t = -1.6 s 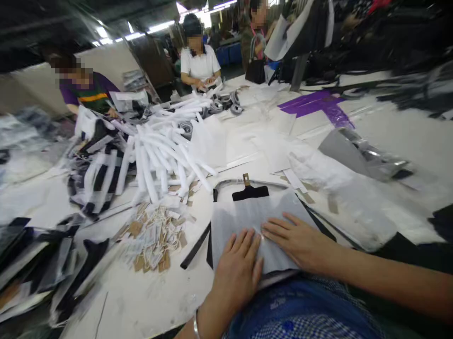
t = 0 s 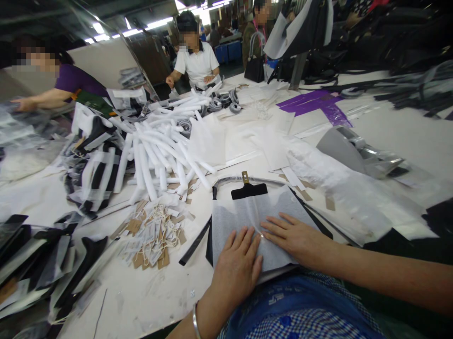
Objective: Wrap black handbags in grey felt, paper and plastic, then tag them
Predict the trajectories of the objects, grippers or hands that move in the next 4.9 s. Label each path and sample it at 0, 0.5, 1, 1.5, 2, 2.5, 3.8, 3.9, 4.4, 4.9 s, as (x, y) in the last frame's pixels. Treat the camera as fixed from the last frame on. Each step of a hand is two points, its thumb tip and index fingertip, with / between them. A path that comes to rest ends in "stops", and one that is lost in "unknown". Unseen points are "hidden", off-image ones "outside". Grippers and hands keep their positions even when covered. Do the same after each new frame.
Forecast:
grey felt sheet: (257, 229) (257, 229) (257, 229) (255, 211) (249, 197) (249, 201) (280, 259) stops
left hand: (262, 258)/(262, 236) (260, 257)/(259, 232) (257, 261)/(257, 233) (240, 220)/(238, 208) (237, 208)/(238, 210) (239, 209)/(242, 205) (267, 257)/(261, 222) (266, 257)/(260, 222) (267, 257)/(258, 226) (259, 255)/(268, 244)
right hand: (285, 245)/(261, 235) (276, 254)/(259, 229) (278, 252)/(262, 228) (279, 218)/(266, 206) (271, 200)/(268, 201) (264, 197)/(257, 200) (244, 184)/(236, 179) (248, 187)/(237, 183) (265, 231)/(253, 229) (266, 235)/(256, 234)

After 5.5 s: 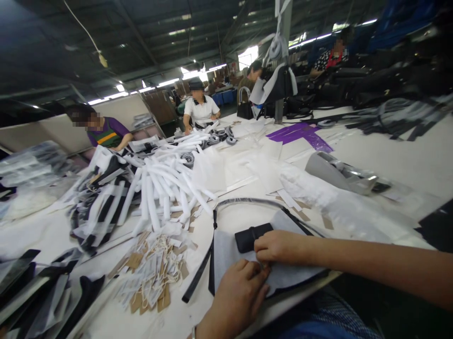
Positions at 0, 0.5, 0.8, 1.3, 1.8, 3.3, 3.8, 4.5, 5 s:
grey felt sheet: (277, 273) (277, 273) (277, 273) (277, 273) (277, 273) (277, 273) (277, 273) (277, 273) (230, 270)
white foam pad: hidden hidden hidden (265, 169) (256, 215) (264, 270) (275, 258) (274, 257) (270, 253)
white foam roll: (199, 196) (199, 196) (199, 196) (199, 196) (199, 196) (199, 196) (199, 196) (201, 164) (315, 331)
left hand: (266, 289)/(272, 271) (264, 288)/(273, 272) (263, 286)/(272, 272) (265, 283)/(269, 270) (264, 285)/(270, 267) (285, 299)/(275, 256) (288, 302)/(278, 261) (276, 288)/(276, 260) (270, 288)/(276, 254)
right hand: (261, 257)/(264, 261) (263, 258)/(263, 261) (263, 264)/(261, 265) (267, 175)/(271, 168) (264, 205)/(253, 199) (288, 277)/(270, 273) (234, 205)/(229, 201) (202, 187)/(197, 183) (378, 300)/(352, 286)

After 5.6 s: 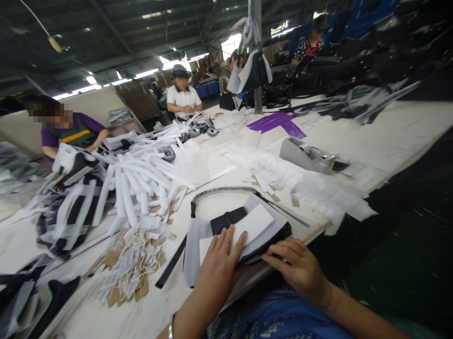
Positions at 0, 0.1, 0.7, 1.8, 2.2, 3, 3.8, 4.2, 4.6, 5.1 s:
black handbag: (235, 234) (235, 234) (234, 234) (231, 233) (214, 218) (217, 217) (215, 218) (220, 220) (222, 222) (223, 229)
grey felt sheet: (195, 248) (194, 249) (193, 250) (190, 239) (178, 242) (178, 238) (176, 236) (184, 228) (187, 238) (188, 251)
white foam pad: (238, 234) (238, 235) (237, 237) (217, 241) (195, 214) (189, 235) (184, 239) (214, 223) (222, 226) (227, 233)
white foam roll: hidden hidden hidden hidden (214, 225) (223, 223) (219, 221) hidden hidden hidden
translucent white paper strip: hidden hidden hidden hidden (308, 182) (288, 207) (265, 236) (260, 241) (263, 251) (251, 225)
left hand: (238, 265)/(246, 234) (237, 264)/(246, 235) (260, 254)/(262, 231) (245, 255)/(242, 232) (209, 241)/(190, 220) (211, 240)/(198, 218) (209, 236)/(195, 215) (230, 231)/(235, 212) (241, 230)/(247, 214) (248, 237)/(250, 222)
right hand: (278, 259)/(263, 258) (282, 258)/(264, 255) (281, 247)/(264, 241) (276, 231)/(263, 216) (291, 191)/(281, 185) (241, 207)/(234, 200) (262, 225)/(253, 204) (250, 242)/(245, 237) (246, 204)/(238, 202) unknown

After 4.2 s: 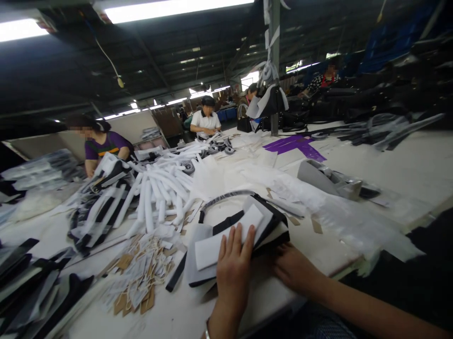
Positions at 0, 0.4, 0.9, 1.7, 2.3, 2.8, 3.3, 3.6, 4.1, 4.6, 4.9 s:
black handbag: (235, 235) (237, 238) (238, 246) stops
grey felt sheet: (198, 239) (200, 251) (199, 265) stops
white foam pad: (229, 237) (237, 241) (241, 251) stops
translucent white paper strip: (277, 266) (281, 277) (267, 245) (251, 206) (272, 237) (281, 242) (274, 238) (277, 240) (277, 241) (273, 241) (273, 240)
left hand: (244, 249)/(251, 228) (256, 249)/(263, 232) (264, 258)/(267, 241) (264, 258)/(265, 239) (263, 260)/(265, 243) (264, 258)/(264, 242) (262, 258)/(261, 243) (262, 258)/(260, 244) (266, 261)/(266, 243) (264, 259)/(262, 242) (263, 259)/(261, 242)
right hand: (266, 266)/(260, 259) (263, 220)/(255, 217) unknown

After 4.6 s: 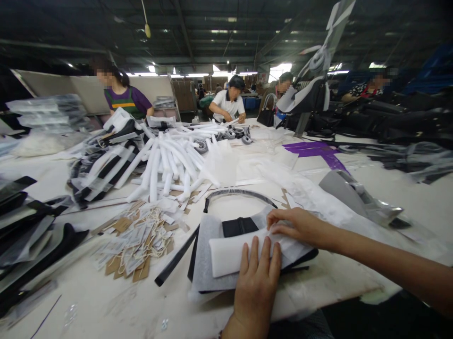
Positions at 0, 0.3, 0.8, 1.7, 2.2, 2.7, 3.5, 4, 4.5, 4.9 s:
white foam pad: (248, 249) (248, 248) (252, 247) (251, 247) (253, 249) stops
translucent white paper strip: (292, 248) (291, 246) (277, 222) (284, 240) (305, 314) (305, 314) (305, 314) (310, 338) outside outside
left hand: (277, 263)/(278, 245) (276, 263)/(278, 244) (276, 264)/(281, 246) (275, 265)/(275, 246) (285, 277)/(291, 256) (287, 277)/(290, 259) (287, 280)/(294, 262) (281, 278)/(295, 262) (278, 278)/(293, 264) (273, 276)/(292, 261)
right hand: (273, 230)/(269, 228) (273, 235)/(270, 232) (272, 209)/(268, 210) (303, 252)/(287, 249) (306, 273)/(293, 266) (263, 225)/(254, 217) (317, 243)/(304, 232) (308, 327)/(301, 326) unknown

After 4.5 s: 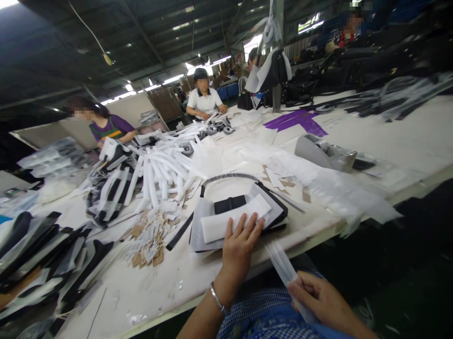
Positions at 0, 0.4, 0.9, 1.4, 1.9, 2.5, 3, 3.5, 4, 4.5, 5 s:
translucent white paper strip: (287, 276) (291, 284) (286, 272) (276, 258) (276, 258) (277, 261) (277, 258) (271, 253) (271, 250) (275, 258) (255, 217)

